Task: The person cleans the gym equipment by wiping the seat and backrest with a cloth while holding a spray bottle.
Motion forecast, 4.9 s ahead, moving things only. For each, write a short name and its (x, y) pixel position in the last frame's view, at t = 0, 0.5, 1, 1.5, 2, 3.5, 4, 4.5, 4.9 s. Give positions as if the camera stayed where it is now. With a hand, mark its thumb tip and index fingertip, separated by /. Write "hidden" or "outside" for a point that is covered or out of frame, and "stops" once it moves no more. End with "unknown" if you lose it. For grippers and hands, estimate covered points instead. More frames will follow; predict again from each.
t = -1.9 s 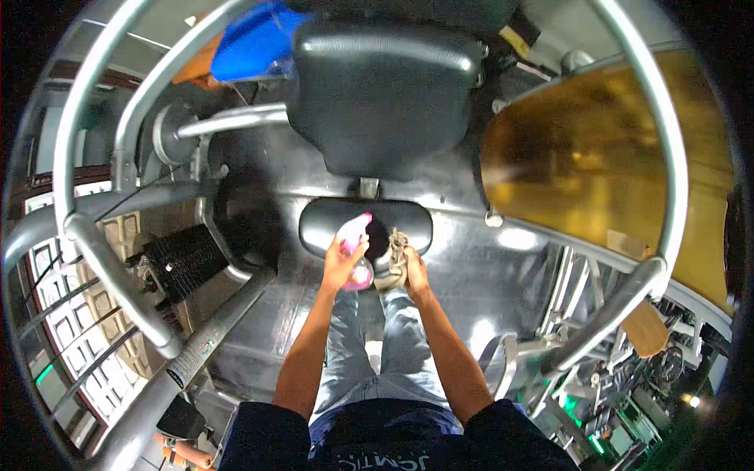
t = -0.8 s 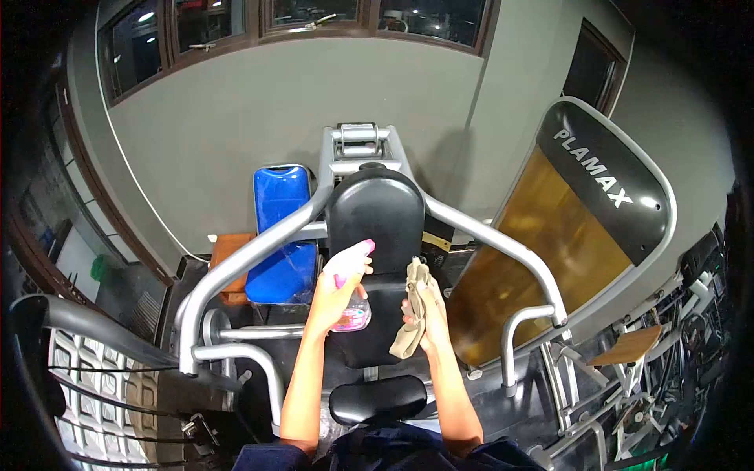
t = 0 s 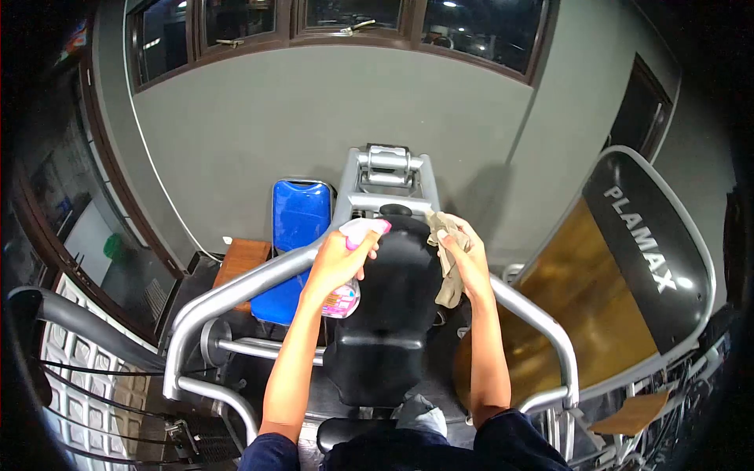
pink spray bottle: (349, 271) (366, 256) (362, 259) (363, 259) (365, 262) (313, 275) (299, 275) (292, 274) (289, 274)
beige cleaning cloth: (448, 256) (460, 243) (421, 217) (442, 231) (418, 226) (378, 231) (348, 228) (353, 225) (373, 272)
left hand: (374, 228)/(380, 225) (398, 220)/(396, 226) (366, 223)/(376, 235) (358, 224)/(370, 240) (358, 226)/(371, 245) (319, 241)/(332, 243) (309, 243)/(322, 245) (302, 244)/(311, 245) (298, 241)/(307, 242)
right hand: (443, 229)/(441, 217) (453, 230)/(451, 220) (417, 211)/(413, 203) (436, 230)/(434, 219) (412, 230)/(407, 218) (374, 233)/(375, 223) (348, 229)/(356, 220) (349, 229)/(358, 218) (333, 278)/(334, 269)

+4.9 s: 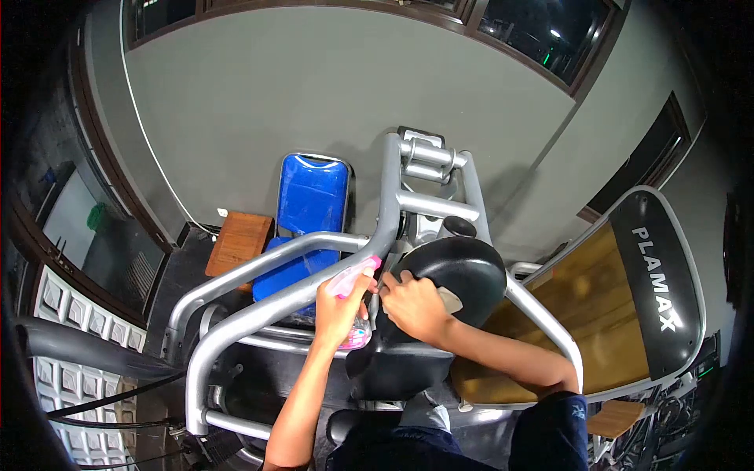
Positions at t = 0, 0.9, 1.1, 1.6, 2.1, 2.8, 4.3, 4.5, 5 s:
pink spray bottle: (355, 306) (372, 317) (380, 321) (394, 331) (405, 335) (430, 337) (457, 326) stops
beige cleaning cloth: (443, 300) (447, 293) (470, 276) (488, 277) (480, 299) (505, 293) (513, 294) (513, 268) (502, 317)
left hand: (370, 269)/(373, 265) (394, 282)/(395, 275) (403, 287)/(405, 280) (419, 303)/(422, 294) (429, 307)/(433, 296) (448, 306)/(446, 297) (462, 301)/(461, 309) stops
right hand: (396, 303)/(398, 294) (443, 301)/(446, 286) (464, 281)/(471, 264) (483, 279)/(491, 266) (477, 301)/(482, 289) (501, 289)/(510, 277) (510, 280)/(511, 273) (510, 261)/(510, 252) (501, 301)/(500, 297)

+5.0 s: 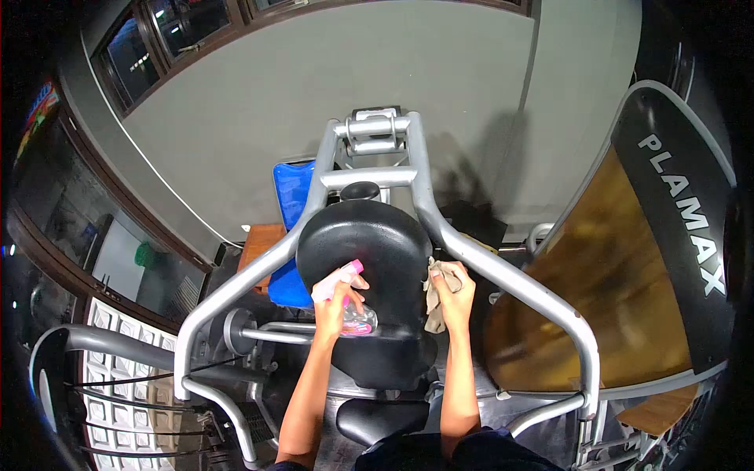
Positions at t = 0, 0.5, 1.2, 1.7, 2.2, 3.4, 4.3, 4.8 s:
pink spray bottle: (350, 304) (350, 307) (347, 321) (339, 326) (317, 329) (271, 331) (263, 321) (252, 318)
beige cleaning cloth: (439, 290) (421, 280) (407, 290) (387, 274) (400, 274) (328, 278) (311, 279) (330, 257)
left hand: (346, 273)/(360, 278) (348, 270)/(360, 262) (345, 285)/(358, 276) (342, 292)/(353, 284) (319, 296)/(333, 288) (265, 293)/(280, 285) (248, 283)/(266, 281) (235, 283)/(254, 277)
right hand: (433, 270)/(435, 264) (413, 279)/(421, 263) (402, 290)/(406, 274) (379, 276)/(383, 258) (390, 270)/(395, 255) (327, 275)/(321, 262) (294, 287)/(291, 277) (299, 277)/(294, 264)

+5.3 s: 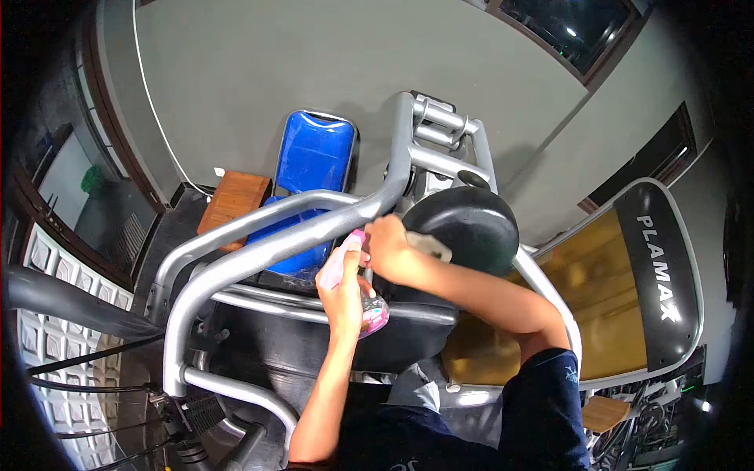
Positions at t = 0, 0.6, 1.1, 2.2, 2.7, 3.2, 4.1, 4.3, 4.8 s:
pink spray bottle: (360, 291) (367, 296) (381, 304) (421, 328) (439, 333) (458, 335) (476, 322) (476, 320) (480, 317)
beige cleaning cloth: (424, 245) (416, 268) (443, 271) (485, 282) (504, 280) (493, 302) (519, 273) (494, 296) (513, 274)
left hand: (355, 241)/(363, 235) (370, 245)/(375, 239) (400, 256)/(402, 256) (449, 297)/(449, 296) (458, 299)/(457, 294) (474, 298)/(470, 299) (488, 289)/(481, 285) stops
right hand: (376, 249)/(373, 244) (412, 269)/(410, 253) (440, 276)/(441, 262) (481, 281)/(489, 268) (499, 278)/(510, 266) (487, 301)/(499, 290) (516, 267)/(526, 259) (495, 285)/(498, 281) (516, 255)/(516, 251)

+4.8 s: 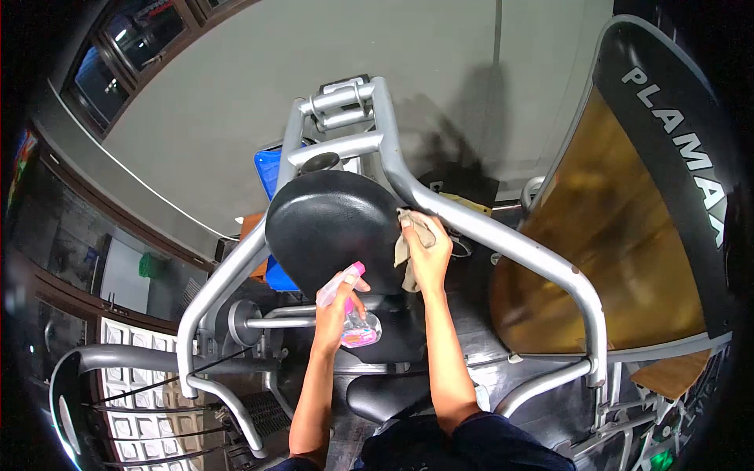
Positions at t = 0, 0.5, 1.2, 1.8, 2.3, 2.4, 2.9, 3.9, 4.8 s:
pink spray bottle: (355, 310) (368, 316) (373, 318) (366, 323) (367, 330) (365, 332) (351, 332) (322, 350) (297, 352)
beige cleaning cloth: (413, 243) (414, 266) (423, 290) (417, 284) (415, 297) (415, 292) (399, 299) (376, 297) (370, 299)
left hand: (351, 274)/(363, 270) (371, 289)/(378, 292) (382, 293)/(381, 303) (375, 304)/(374, 309) (380, 310)/(375, 305) (377, 312)/(372, 307) (358, 312)/(359, 310) (327, 329)/(329, 326) (305, 330)/(307, 326)
right hand: (405, 219)/(410, 212) (409, 249)/(414, 242) (428, 270)/(424, 265) (414, 264)/(416, 259) (415, 277)/(417, 275) (417, 270)/(418, 266) (392, 303)/(395, 289) (374, 295)/(369, 284) (370, 294)/(361, 284)

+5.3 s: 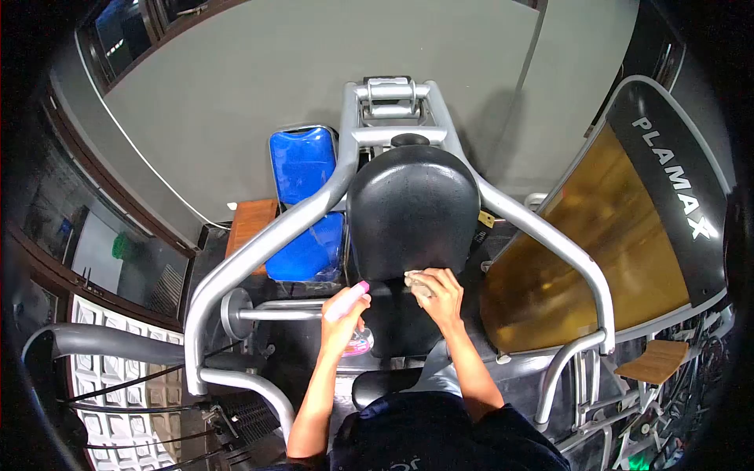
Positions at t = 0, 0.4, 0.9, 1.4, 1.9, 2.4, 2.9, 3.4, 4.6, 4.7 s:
pink spray bottle: (353, 321) (347, 317) (341, 314) (334, 312) (331, 311) (324, 308) (312, 307) (312, 304) (307, 308) (310, 310)
beige cleaning cloth: (418, 286) (405, 272) (403, 269) (394, 270) (376, 285) (368, 287) (385, 242) (365, 252) (358, 301) (360, 302)
left hand: (365, 298)/(367, 290) (356, 289)/(358, 279) (351, 293)/(353, 280) (342, 288)/(341, 275) (335, 286)/(336, 272) (327, 281)/(326, 270) (308, 278)/(310, 283) stops
right hand: (417, 285)/(415, 273) (401, 274)/(402, 261) (399, 265)/(401, 251) (390, 268)/(388, 254) (375, 284)/(368, 271) (371, 289)/(363, 279) (349, 251)/(346, 243) (347, 274)/(345, 268) (369, 276)/(354, 275) (371, 276)/(356, 276)

